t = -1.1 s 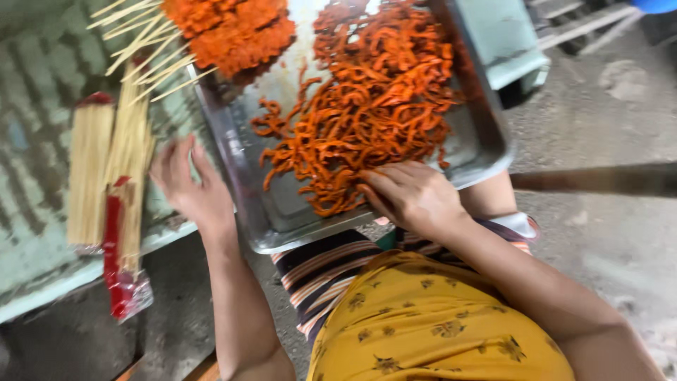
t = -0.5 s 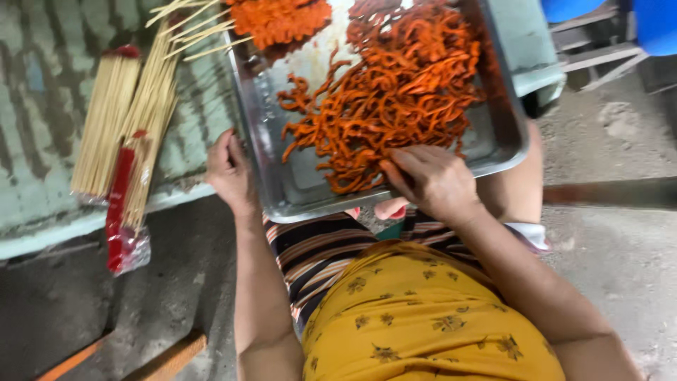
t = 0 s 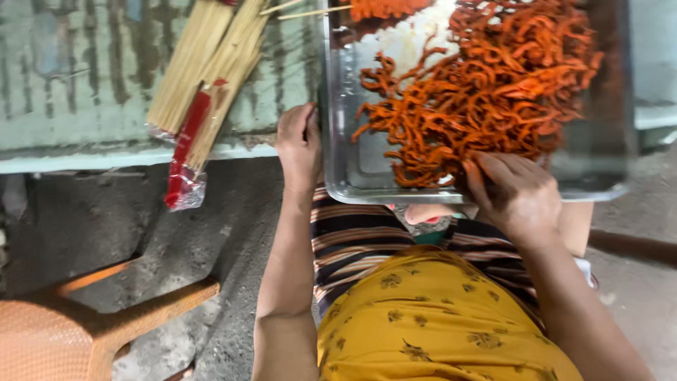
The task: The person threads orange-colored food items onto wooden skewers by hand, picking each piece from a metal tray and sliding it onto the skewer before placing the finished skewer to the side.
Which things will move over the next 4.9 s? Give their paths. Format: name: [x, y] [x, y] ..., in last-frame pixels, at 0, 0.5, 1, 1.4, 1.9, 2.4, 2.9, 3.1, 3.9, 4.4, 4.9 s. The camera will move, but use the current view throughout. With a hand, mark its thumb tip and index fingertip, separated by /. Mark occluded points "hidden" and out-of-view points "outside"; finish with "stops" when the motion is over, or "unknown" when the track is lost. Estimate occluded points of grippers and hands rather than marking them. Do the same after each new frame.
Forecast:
wooden skewer: hidden hidden hidden hidden [203, 39] [218, 31] outside [228, 29] [269, 97] [274, 99] [276, 103]
clump of orange food strips: hidden hidden hidden hidden hidden hidden hidden [490, 126] [450, 117] [422, 119] [430, 94]
left hand: [310, 113]/[309, 103] [245, 87]/[242, 84] [238, 76]/[232, 74] [234, 62]/[232, 68] [234, 58]/[233, 57] [231, 48]/[225, 41] outside [215, 43]/[233, 50] [273, 82]/[271, 86] [278, 81]/[276, 85] [279, 84]/[277, 85]
right hand: [470, 163]/[479, 157] [469, 156]/[473, 148] [469, 163]/[473, 152] [471, 168]/[474, 159] [468, 171]/[475, 160] [465, 173]/[472, 159] [464, 170]/[470, 156] [464, 168]/[472, 155] [439, 144]/[438, 99] [423, 116]/[412, 88] [483, 91]/[468, 49]

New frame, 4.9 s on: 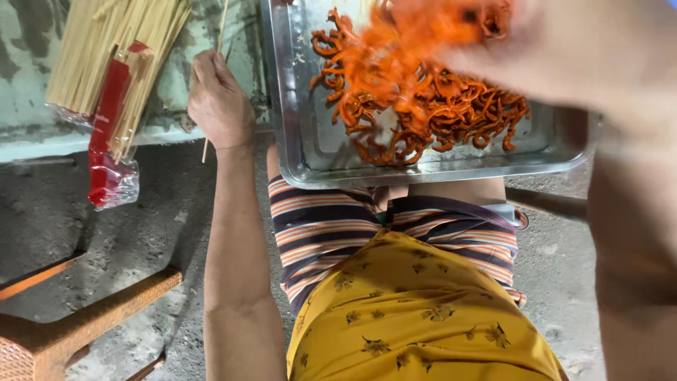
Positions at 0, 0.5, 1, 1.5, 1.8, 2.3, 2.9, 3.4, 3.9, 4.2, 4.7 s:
wooden skewer: [215, 79] [216, 79] [270, 146] [319, 208] [317, 205] [326, 213] [337, 201] [341, 201] [331, 199] [333, 198] [337, 203]
clump of orange food strips: [391, 64] [433, 118] stops
single orange food strip: hidden hidden hidden hidden hidden hidden hidden hidden [479, 144] [487, 149] [502, 163]
left hand: [215, 55]/[214, 57] [216, 55]/[215, 54] [289, 202]/[288, 197] [316, 210]/[314, 204] [316, 208]/[313, 204] [323, 218]/[320, 211] [337, 211]/[334, 202] [337, 212]/[335, 203] [328, 210]/[328, 200] [331, 211]/[330, 203] [332, 212]/[332, 206]
right hand: [451, 60]/[434, 7] [478, 146]/[476, 124] [476, 171]/[484, 155] [473, 198]/[470, 184] [457, 214]/[466, 182] [453, 150]/[461, 143] [510, 172]/[514, 157] [469, 133]/[484, 119] [486, 158]/[489, 148] [491, 163]/[491, 136] [510, 182]/[512, 159]

